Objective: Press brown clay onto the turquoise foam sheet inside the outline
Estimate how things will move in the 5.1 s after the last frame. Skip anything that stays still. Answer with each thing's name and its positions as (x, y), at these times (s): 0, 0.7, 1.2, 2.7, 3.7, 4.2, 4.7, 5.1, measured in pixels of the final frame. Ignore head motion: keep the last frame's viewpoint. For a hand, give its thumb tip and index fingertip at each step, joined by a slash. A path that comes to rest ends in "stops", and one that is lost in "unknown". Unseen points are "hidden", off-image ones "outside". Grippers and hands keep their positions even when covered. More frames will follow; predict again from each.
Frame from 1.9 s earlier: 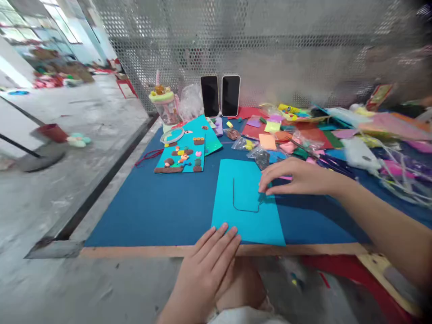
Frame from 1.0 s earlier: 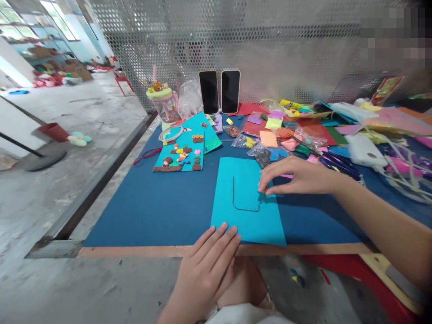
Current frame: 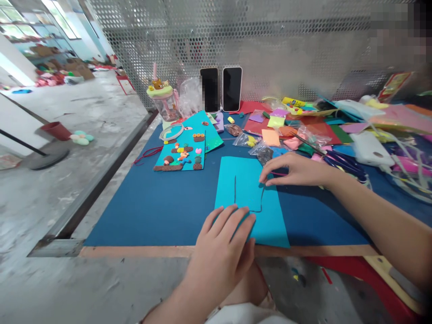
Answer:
thin U-shaped clay strip: (253, 212) (259, 210) (260, 210) (262, 195) stops
left hand: (250, 238)/(259, 220) (256, 213)/(259, 198) (255, 214)/(261, 199) (259, 216)/(266, 204) (262, 217)/(266, 207) (261, 218)/(266, 206) (262, 205)/(260, 189) (266, 204)/(261, 188)
right hand: (268, 188)/(261, 185) (272, 194)/(263, 192) (272, 196)/(263, 194) (265, 190)/(259, 188) (264, 179)/(259, 181) (262, 181)/(258, 184) (261, 180)/(250, 171) (260, 176)/(249, 171)

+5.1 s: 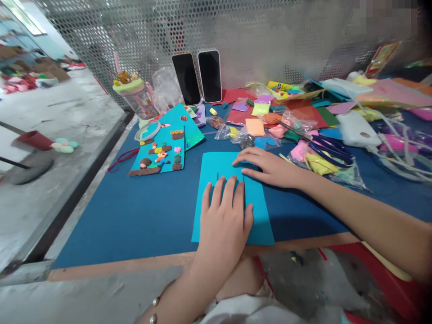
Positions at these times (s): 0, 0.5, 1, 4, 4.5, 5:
plastic bag of brown clay: (216, 122) (216, 122) (216, 122) (216, 122) (216, 122) (206, 114)
left hand: (249, 202)/(244, 184) (245, 211)/(244, 194) (221, 223)/(222, 202) unknown
right hand: (242, 172)/(232, 167) (241, 172)/(232, 166) (240, 179)/(232, 166) (214, 107)/(210, 104) (213, 85)/(209, 82) (206, 120)/(203, 113)

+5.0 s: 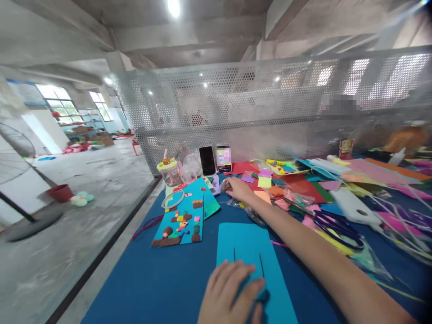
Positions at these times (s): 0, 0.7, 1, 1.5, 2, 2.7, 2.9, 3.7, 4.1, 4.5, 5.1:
plastic bag of brown clay: (226, 186) (243, 234) (241, 243) (241, 249) (240, 248) (246, 248) (244, 248) (247, 245) (246, 249) (238, 244) (244, 246)
right hand: (226, 191)/(223, 185) (257, 236)/(246, 229) (247, 267)/(253, 266) (249, 260)/(252, 274) (244, 264)/(251, 269) (251, 256)/(255, 264) (245, 261)/(253, 266) (249, 255)/(257, 270) (251, 263)/(258, 279) (253, 263)/(252, 269) (250, 258)/(248, 269)

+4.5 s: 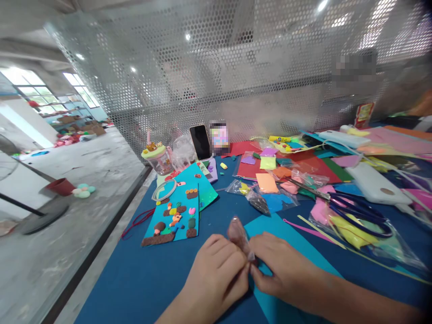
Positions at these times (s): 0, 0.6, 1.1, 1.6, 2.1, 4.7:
plastic bag of brown clay: (238, 236) (245, 235) (245, 235) (247, 239) (250, 242) (243, 237)
left hand: (245, 263)/(246, 277) (247, 263)/(250, 269) (246, 262)/(246, 277) (235, 250)/(236, 264) (231, 241)/(247, 240) unknown
right hand: (257, 262)/(256, 270) (253, 257)/(252, 268) (254, 258)/(261, 270) (254, 250)/(253, 248) (249, 244)/(239, 239) (248, 229)/(243, 222)

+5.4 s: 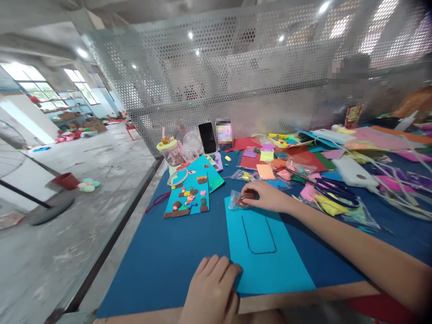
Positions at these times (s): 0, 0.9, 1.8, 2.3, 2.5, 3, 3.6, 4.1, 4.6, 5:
small piece of brown clay: hidden hidden hidden hidden hidden (245, 192) (243, 210) (212, 247) (208, 242) hidden
left hand: (226, 283)/(241, 274) (236, 283)/(249, 271) (270, 246)/(278, 228) (320, 262)/(298, 211) (280, 219)/(292, 211) (243, 195)/(246, 188) (241, 213)/(242, 214) (206, 250)/(211, 246) (213, 209)/(219, 201) (231, 213)/(229, 205)
right hand: (244, 201)/(243, 199) (282, 223)/(264, 215) (285, 195)/(252, 187) (285, 173)/(256, 169) (286, 168)/(257, 167) (249, 195)/(245, 195) (255, 193)/(249, 202) (255, 198)/(252, 210) (255, 197)/(254, 210) (256, 196)/(256, 209)

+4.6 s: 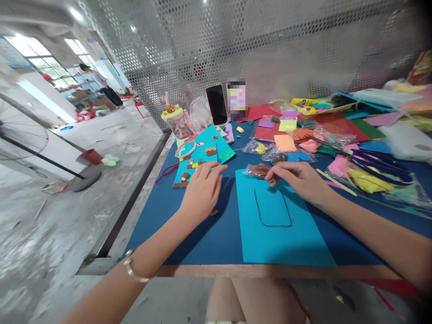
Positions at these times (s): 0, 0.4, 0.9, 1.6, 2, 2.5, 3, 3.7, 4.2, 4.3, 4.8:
small piece of brown clay: (214, 212) hidden hidden hidden hidden hidden hidden (247, 190) (253, 189) stops
left hand: (220, 181)/(227, 172) (240, 185)/(238, 177) (239, 179)/(235, 172) (225, 173)/(230, 168) (234, 180)/(235, 175) (236, 182)/(236, 179) (205, 166)/(216, 167) (227, 150)/(238, 149) (240, 152)/(249, 151) (238, 152)/(248, 151) (235, 148)/(243, 148)
right hand: (270, 167)/(267, 182) (271, 166)/(269, 182) (271, 168)/(269, 183) (270, 168)/(270, 184) (270, 170)/(269, 185) (269, 171)/(269, 187) (267, 172)/(267, 186) (251, 196)/(246, 187) (255, 191)/(255, 191) (254, 192)/(253, 189) (254, 193)/(258, 193)

